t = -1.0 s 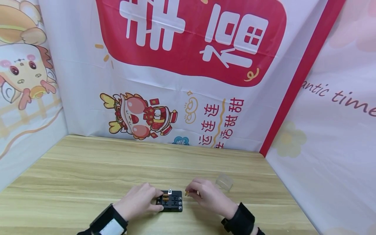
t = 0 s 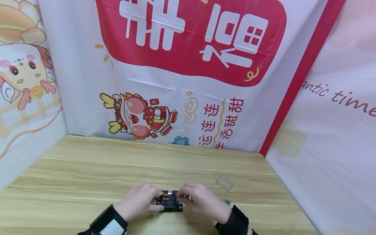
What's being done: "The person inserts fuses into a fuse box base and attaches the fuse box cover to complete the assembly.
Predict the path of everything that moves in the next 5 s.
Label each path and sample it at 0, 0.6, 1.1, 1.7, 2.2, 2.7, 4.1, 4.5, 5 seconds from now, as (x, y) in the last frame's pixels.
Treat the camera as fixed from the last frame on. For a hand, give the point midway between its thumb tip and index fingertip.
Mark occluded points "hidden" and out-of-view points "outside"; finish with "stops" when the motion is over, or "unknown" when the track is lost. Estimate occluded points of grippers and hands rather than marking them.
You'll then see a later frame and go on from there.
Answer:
orange blade fuse: (177, 199) (171, 200) (166, 201) (166, 201) hidden hidden hidden hidden hidden
right hand: (176, 199) (168, 201) (164, 200) (163, 201) (162, 203) stops

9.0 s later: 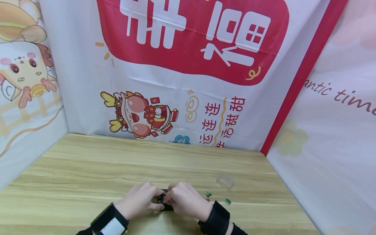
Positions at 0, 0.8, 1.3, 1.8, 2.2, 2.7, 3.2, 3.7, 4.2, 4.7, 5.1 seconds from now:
right hand: (164, 202) (164, 201) (163, 202) (164, 202) (164, 202) (166, 196) (174, 187) (174, 190) (175, 190) (190, 190) (200, 191)

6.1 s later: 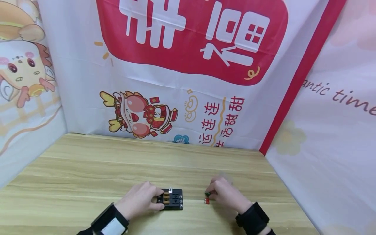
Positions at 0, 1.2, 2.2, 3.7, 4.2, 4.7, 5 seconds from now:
right hand: (205, 195) (204, 194) (205, 195) (204, 190) (204, 189) stops

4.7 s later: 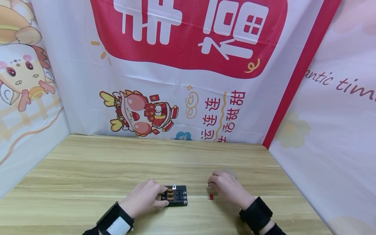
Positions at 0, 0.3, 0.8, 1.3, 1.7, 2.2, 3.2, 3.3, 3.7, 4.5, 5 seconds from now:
green blade fuse: (209, 187) (209, 187) (208, 187) (207, 186) (205, 186) (202, 186) (193, 186) (193, 186) (190, 187) (182, 187) (180, 188)
right hand: (207, 184) (206, 183) (206, 183) (205, 183) (203, 184) (200, 183) (190, 184) (190, 184) (187, 186) (180, 186) (178, 187)

